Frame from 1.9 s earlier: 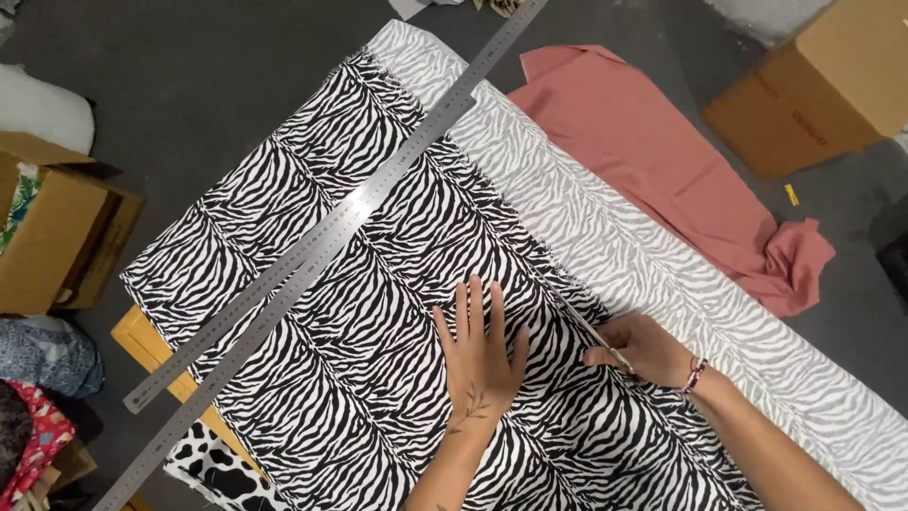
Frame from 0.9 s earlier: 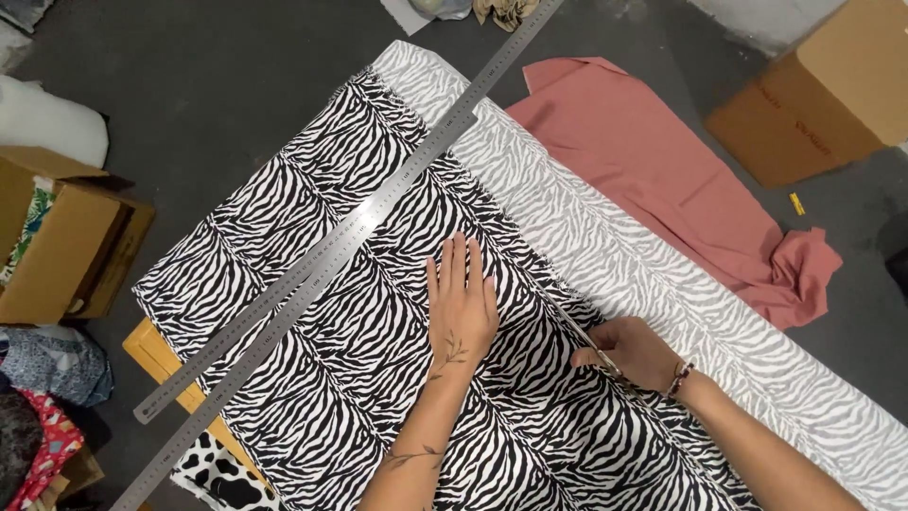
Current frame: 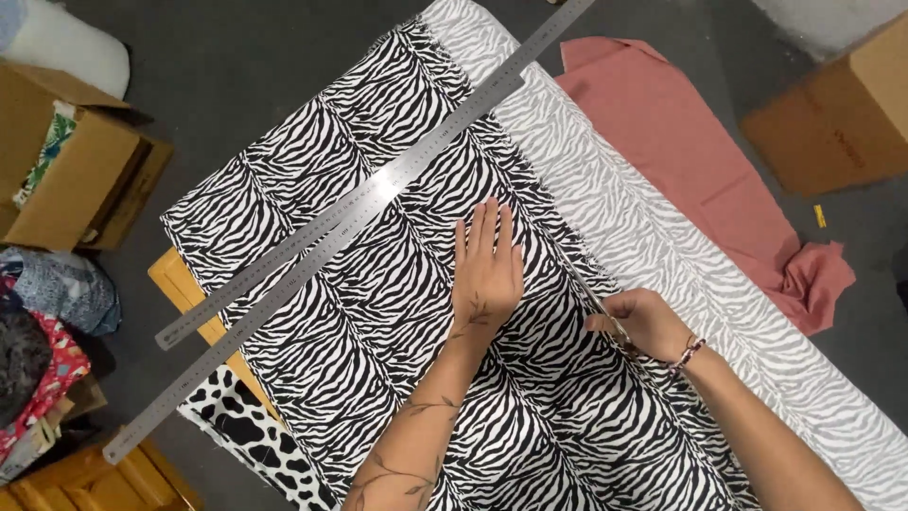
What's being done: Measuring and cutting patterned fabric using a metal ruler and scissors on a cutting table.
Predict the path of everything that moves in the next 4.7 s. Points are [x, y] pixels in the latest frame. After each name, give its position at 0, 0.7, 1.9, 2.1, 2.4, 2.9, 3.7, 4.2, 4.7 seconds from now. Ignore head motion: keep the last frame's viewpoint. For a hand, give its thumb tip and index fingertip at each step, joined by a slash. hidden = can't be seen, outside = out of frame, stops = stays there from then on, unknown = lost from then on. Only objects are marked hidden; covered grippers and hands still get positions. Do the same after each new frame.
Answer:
metal scissors: [603, 308] [595, 298] [596, 294] [593, 293] [591, 293] [661, 324] [546, 193] [551, 192] [584, 202]
left hand: [519, 242]/[508, 205] [518, 244]/[508, 207] [524, 242]/[528, 199] [527, 247]/[540, 208] [527, 249]/[536, 210] [530, 254]/[511, 206] stops
right hand: [583, 323]/[602, 335] [579, 314]/[603, 329] [578, 307]/[610, 322] [576, 306]/[607, 321] [573, 309]/[606, 327] [654, 348]/[697, 361] [555, 221]/[565, 211] [558, 225]/[570, 213] [584, 239]/[587, 233]

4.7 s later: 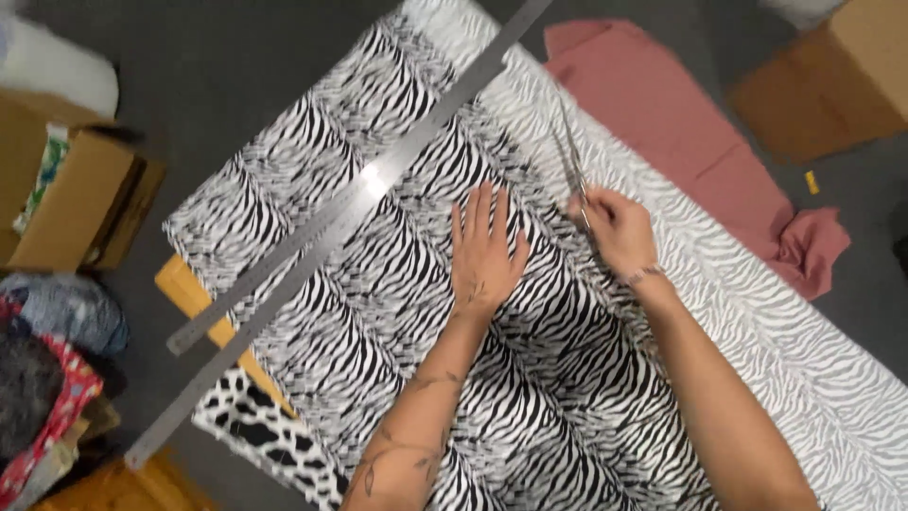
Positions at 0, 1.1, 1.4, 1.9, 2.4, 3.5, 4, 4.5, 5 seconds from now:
metal scissors: [576, 173] [592, 268] [592, 267] [590, 271] [582, 258] [568, 230] [560, 223] [556, 222] [552, 211]
right hand: [578, 210]/[580, 204] [581, 283]/[596, 298] [592, 282]/[594, 298] [569, 294]/[593, 300] [565, 278]/[586, 287] [551, 248]/[573, 262] [539, 239]/[574, 254] [534, 233]/[569, 251] [528, 224]/[570, 239]

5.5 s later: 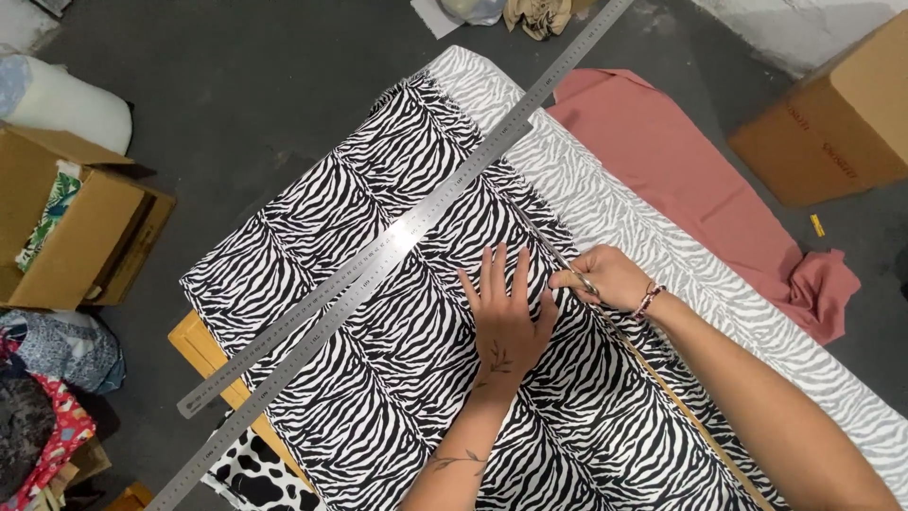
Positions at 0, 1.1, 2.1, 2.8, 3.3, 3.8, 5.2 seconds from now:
metal scissors: [569, 265] [553, 251] [550, 253] [552, 253] [554, 250] [551, 250] [548, 243]
long steel ruler: [389, 251] [389, 251] [357, 257] [378, 243] [397, 230] [405, 216] [365, 197]
short steel ruler: [356, 267] [356, 267] [335, 252] [340, 253] [344, 273] [343, 281] [327, 244]
left hand: [546, 288]/[526, 249] [483, 250]/[471, 221] [420, 193]/[398, 178] [429, 202]/[404, 188] [430, 205]/[412, 197] [425, 199]/[420, 192] [388, 167]/[374, 148]
right hand: [543, 276]/[586, 297] [529, 263]/[570, 282] [528, 270]/[564, 289] [530, 268]/[556, 285] [528, 267]/[556, 283] [531, 266]/[562, 283] [523, 254]/[550, 273]

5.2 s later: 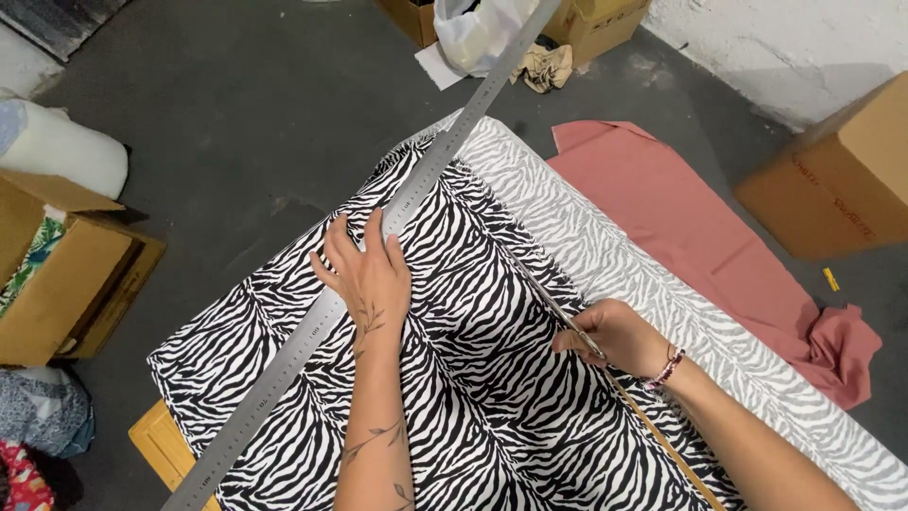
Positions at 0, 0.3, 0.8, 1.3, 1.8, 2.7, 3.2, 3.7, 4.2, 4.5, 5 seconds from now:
metal scissors: [572, 325] [558, 306] [552, 301] [537, 292] [519, 272] [512, 264] [629, 436] outside outside outside outside
left hand: [391, 237]/[376, 216] [474, 247]/[439, 203] [489, 255]/[450, 207] [487, 256]/[448, 204] [487, 259]/[449, 205] [488, 256]/[449, 204] [497, 269]/[459, 217] [523, 362]/[514, 321] outside outside outside/[730, 488]
right hand: [542, 337]/[575, 360] [535, 322]/[569, 343] [526, 317]/[564, 342] [518, 304]/[560, 329] [503, 282]/[547, 310] [497, 277]/[542, 300] [585, 435]/[616, 455] outside outside outside outside

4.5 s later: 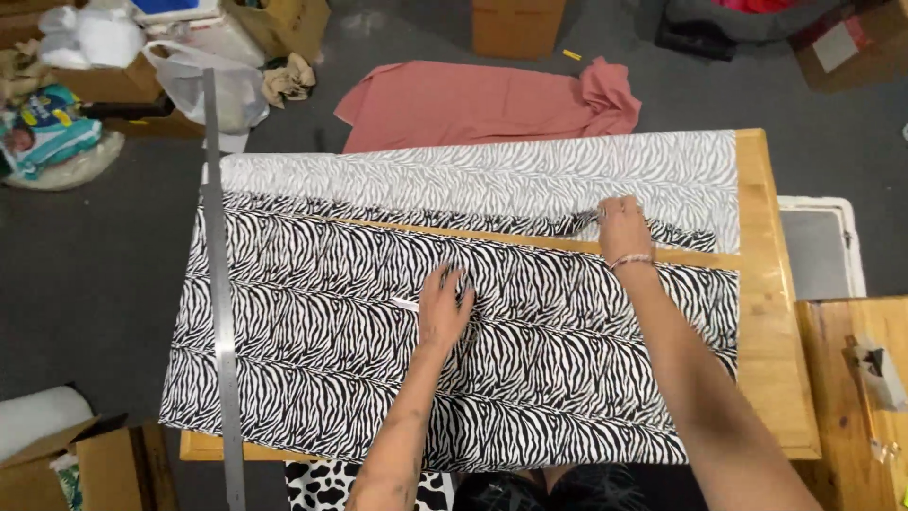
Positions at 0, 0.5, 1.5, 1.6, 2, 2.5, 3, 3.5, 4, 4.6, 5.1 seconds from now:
metal scissors: [417, 307] [455, 312] [241, 221] [228, 208] [248, 216] [465, 337] [521, 348] [534, 351] [520, 348] [481, 330] [286, 322]
zebra print fabric: [461, 298] [461, 298] [461, 298] [461, 298] [461, 298] [461, 298] [461, 298] [461, 298] [436, 292] [467, 304] [477, 291]
narrow zebra fabric strip: [525, 226] [508, 228] [415, 142] [420, 136] [444, 143] [432, 183] [604, 294] outside hidden hidden hidden
left hand: [469, 286]/[460, 270] [463, 240]/[457, 223] [422, 149]/[418, 139] [418, 152]/[414, 143] [437, 151]/[429, 149] [393, 174]/[411, 152] [604, 282]/[612, 280] [539, 354]/[526, 337] [492, 366]/[469, 348] [469, 339]/[465, 343] [296, 347]/[282, 327]
right hand: [599, 217]/[600, 212] [466, 332]/[471, 312] [239, 243]/[284, 256] [222, 234]/[270, 246] [258, 237]/[287, 248] [494, 348]/[490, 345] [621, 304]/[615, 272] [831, 231]/[907, 191] [728, 387]/[746, 408] [717, 398]/[728, 400] unknown

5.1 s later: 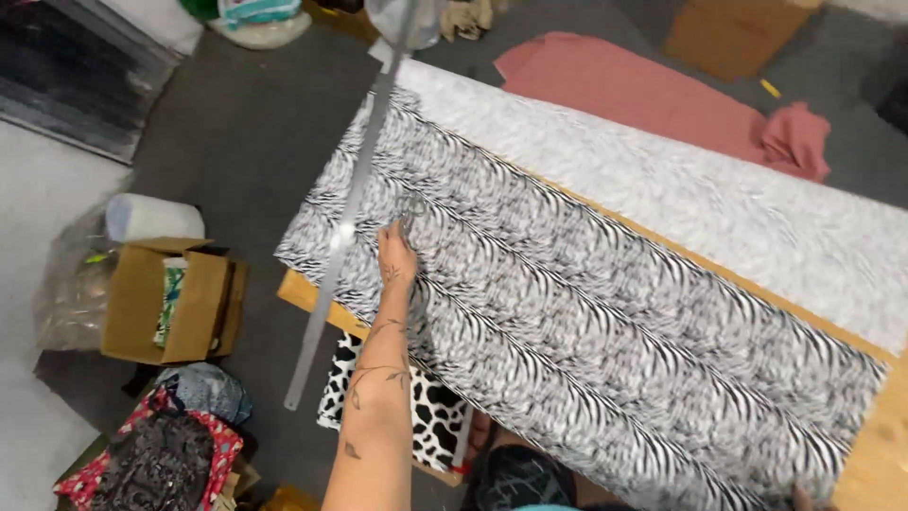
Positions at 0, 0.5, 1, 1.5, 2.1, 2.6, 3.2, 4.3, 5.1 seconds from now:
metal scissors: [406, 216] [375, 198] [375, 228] [375, 228] [375, 228] [375, 228] [375, 228] hidden hidden
long steel ruler: [355, 199] [355, 199] [355, 199] [355, 199] [355, 199] [355, 199] [355, 199] [536, 267] [556, 280]
zebra print fabric: [579, 275] [578, 265] [556, 277] [561, 330] [475, 280] [443, 263] [373, 226] [586, 305] [536, 272]
left hand: [402, 242]/[398, 220] [386, 239]/[377, 214] [537, 431]/[579, 419] [536, 469]/[585, 452] [555, 446]/[553, 441] [529, 467]/[513, 463] [428, 365]/[416, 353] [566, 329]/[533, 303] [576, 320]/[557, 287]

